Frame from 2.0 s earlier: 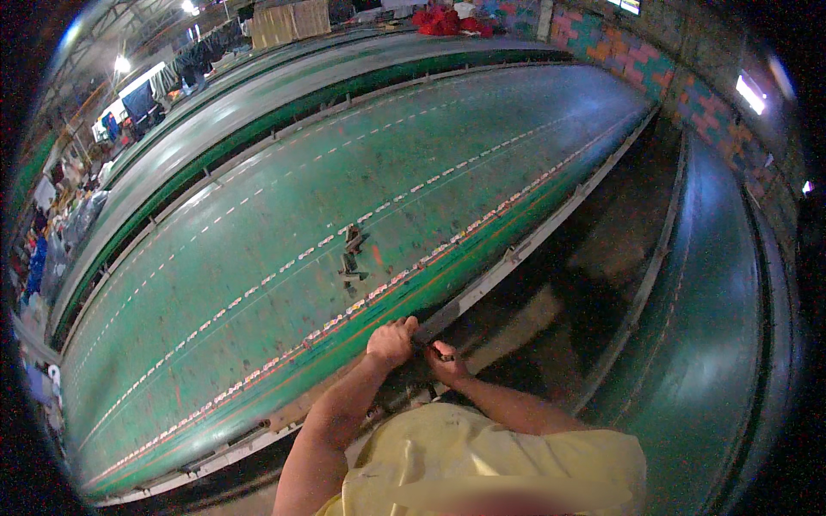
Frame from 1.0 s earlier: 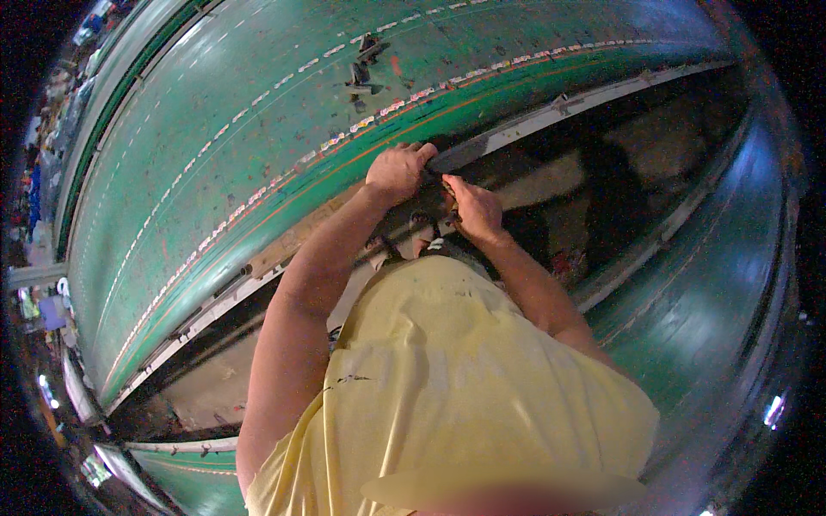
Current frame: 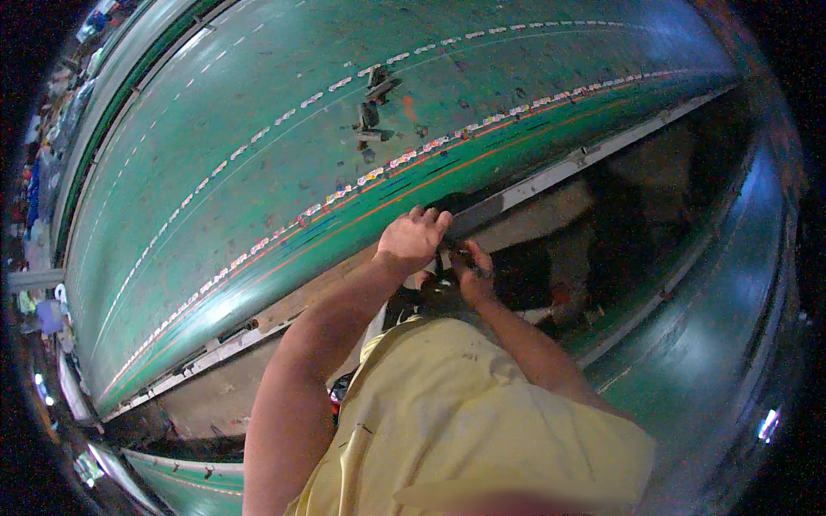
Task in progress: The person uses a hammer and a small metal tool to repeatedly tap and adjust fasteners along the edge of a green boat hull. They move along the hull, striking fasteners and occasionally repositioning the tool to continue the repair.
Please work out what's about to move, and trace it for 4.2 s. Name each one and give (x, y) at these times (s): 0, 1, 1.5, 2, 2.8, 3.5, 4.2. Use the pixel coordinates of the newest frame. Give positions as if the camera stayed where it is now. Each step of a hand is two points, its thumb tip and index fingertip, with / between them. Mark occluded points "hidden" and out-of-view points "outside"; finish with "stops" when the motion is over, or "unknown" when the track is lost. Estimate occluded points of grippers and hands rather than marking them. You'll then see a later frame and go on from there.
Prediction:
long wooden spacer plank: (333, 277) (336, 271) (345, 271) (343, 264) (361, 266) (353, 264) (348, 268)
metal T-handle socket wrench: (467, 259) (483, 260) (459, 247) (484, 241) (458, 260) (451, 265) (460, 255)
small metal rail stop clamp: (444, 240) (441, 223) (441, 223) (441, 223) (441, 241) stops
left hand: (435, 237)/(441, 219) (411, 248)/(404, 214) (408, 250)/(395, 230) (404, 248)/(393, 228) (422, 233)/(442, 204) (429, 245)/(443, 221) (432, 248)/(444, 223)
right hand: (453, 255)/(456, 244) (471, 267)/(471, 258) (445, 256)/(455, 259) (465, 226)/(465, 236) (465, 261)/(465, 252) (446, 264)/(455, 250) (454, 250)/(444, 254)

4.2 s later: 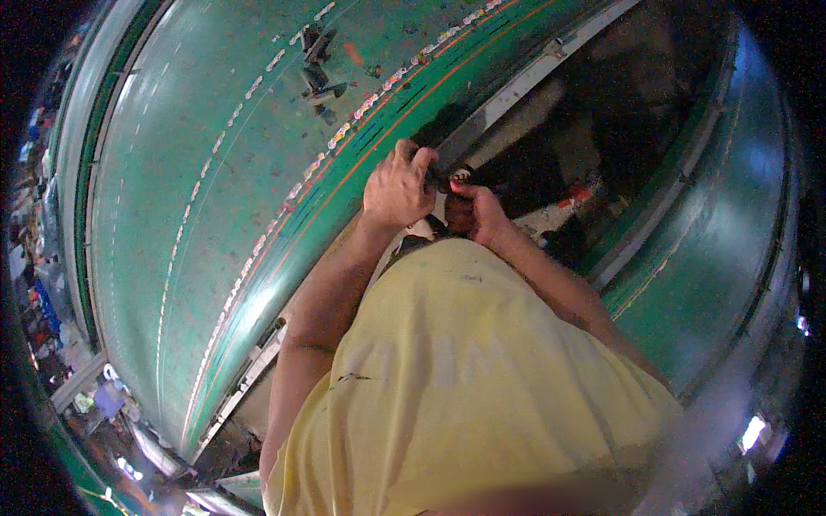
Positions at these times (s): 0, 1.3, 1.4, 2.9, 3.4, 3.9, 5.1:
long wooden spacer plank: (348, 236) (344, 249) (345, 251) (212, 163) (196, 190) (250, 157) outside
metal T-handle socket wrench: (458, 183) (508, 124) (511, 120) (526, 113) (509, 129) (534, 92) outside
small metal rail stop clamp: (434, 175) (423, 162) stops
left hand: (427, 185)/(430, 156) (415, 192)/(391, 168) (410, 200)/(386, 180) (268, 154)/(211, 115) (230, 180)/(195, 198) (268, 148)/(256, 159) outside
right hand: (451, 180)/(442, 187) (490, 133)/(491, 93) (494, 129)/(492, 90) (514, 119)/(500, 97) (504, 139)/(486, 117) (526, 99)/(512, 79) (546, 69)/(534, 53)

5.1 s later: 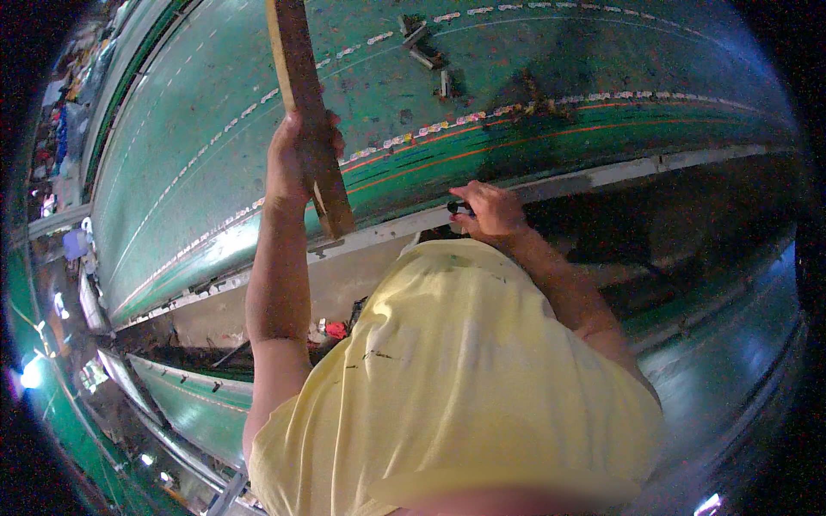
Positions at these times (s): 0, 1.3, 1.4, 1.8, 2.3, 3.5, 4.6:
long wooden spacer plank: (307, 110) (394, 215) (396, 212) (398, 207) (400, 206) (378, 213) (377, 224)
metal T-handle socket wrench: (533, 98) (533, 98) (533, 98) (533, 98) (533, 98) (533, 98) (538, 124)
small metal rail stop clamp: (458, 208) (547, 209) (540, 207) (512, 186) (502, 183) (499, 189) (493, 199)
left hand: (297, 116)/(320, 105) (398, 227)/(395, 202) (396, 225)/(393, 202) (395, 223)/(390, 196) (402, 226)/(400, 193) (484, 196)/(497, 180) (483, 203)/(496, 186)
right hand: (455, 216)/(455, 194) (544, 207)/(551, 188) (536, 203)/(541, 184) (514, 190)/(508, 174) (504, 189)/(498, 172) (492, 198)/(502, 191) (533, 132)/(537, 108)

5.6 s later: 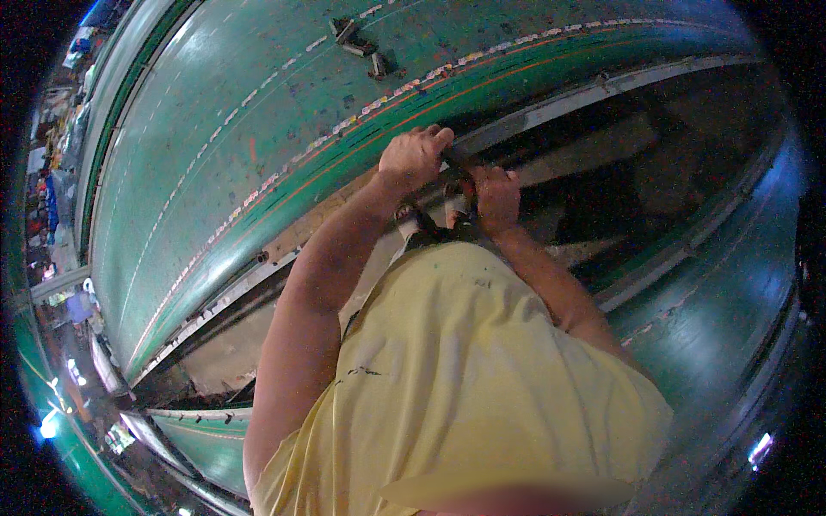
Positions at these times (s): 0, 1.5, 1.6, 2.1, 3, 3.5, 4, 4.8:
metal T-handle socket wrench: (465, 177) (477, 203) (482, 185) (456, 182) (498, 161) (467, 184) (461, 172) (476, 187)
left hand: (438, 153)/(445, 141) (437, 155)/(443, 128) (431, 156)/(430, 131) (417, 171)/(406, 152) (438, 159)/(455, 128) (432, 159)/(444, 140) (434, 154)/(442, 141) (435, 163)/(441, 149)
right hand: (465, 180)/(468, 168) (464, 180)/(458, 189) (468, 173)/(464, 172) (450, 178)/(455, 183) (472, 165)/(479, 158) (471, 198)/(470, 178) (462, 179)/(462, 163) (457, 182)/(459, 181)

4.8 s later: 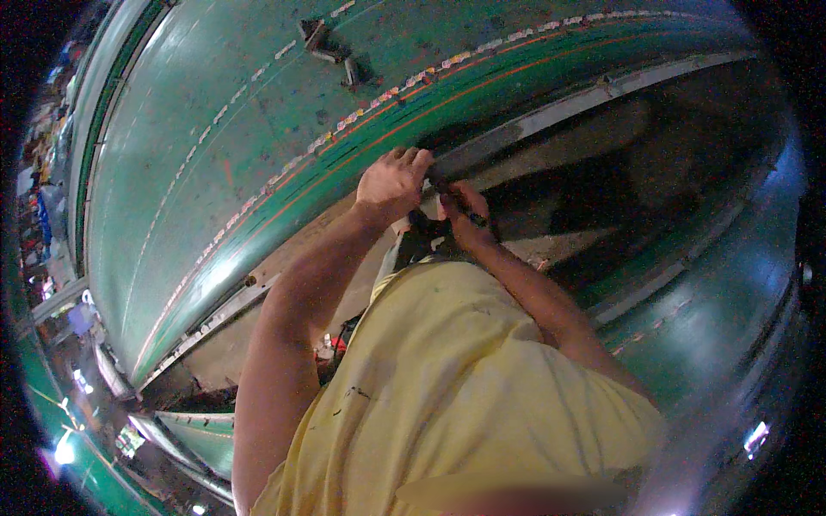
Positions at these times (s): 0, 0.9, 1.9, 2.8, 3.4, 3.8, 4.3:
long wooden spacer plank: (329, 222) (325, 222) (328, 222) (409, 110) (499, 105) (511, 106) (520, 113)
metal T-handle socket wrench: (462, 205) (497, 191) (496, 182) (619, 143) (615, 81) (645, 61) (643, 70)
small metal rail stop clamp: (604, 84) (604, 84) (604, 84) (604, 84) (612, 89) (642, 68) (643, 86)
left hand: (418, 178)/(424, 162) (415, 180)/(410, 151) (403, 197)/(385, 172) (432, 132)/(425, 85) (574, 99)/(556, 75) (585, 96)/(565, 74) (589, 108)/(572, 89)
right hand: (443, 193)/(445, 191) (479, 189)/(493, 169) (480, 182)/(473, 190) (599, 135)/(602, 125) (599, 85)/(598, 79) (621, 64)/(628, 54) (624, 80)/(627, 67)

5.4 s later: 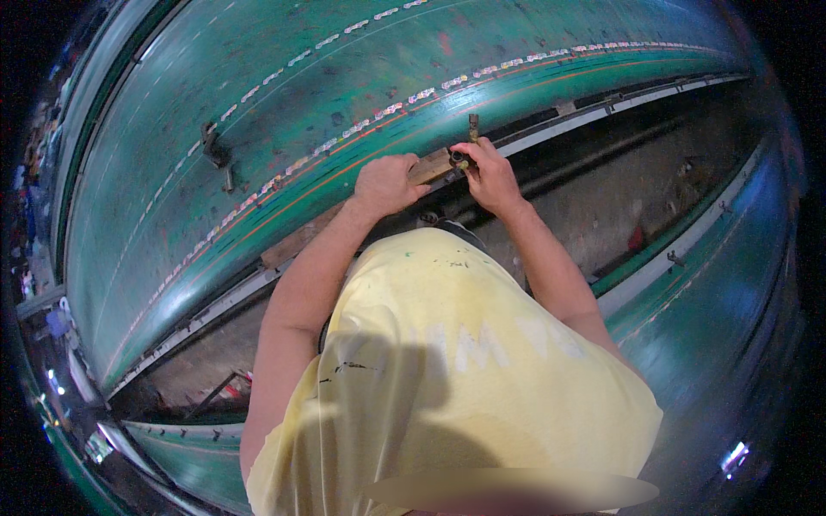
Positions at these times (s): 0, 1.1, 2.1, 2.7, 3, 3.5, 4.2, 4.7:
long wooden spacer plank: (348, 212) (327, 218) (333, 216) (322, 221) (331, 212) (339, 213) stops
metal T-handle socket wrench: (472, 142) (470, 193) (488, 185) (507, 167) (500, 172) (476, 201) stops
left hand: (428, 190)/(415, 169) (454, 170)/(461, 119) (445, 174)/(461, 132) (440, 168)/(453, 117) (442, 170)/(464, 136) (444, 169)/(458, 150) stops
right hand: (467, 166)/(457, 146) (466, 197)/(470, 194) (477, 180)/(472, 187) (486, 162)/(479, 169) (474, 174)/(469, 179) (473, 198)/(478, 181) (467, 194)/(465, 194) (471, 195)/(472, 199)

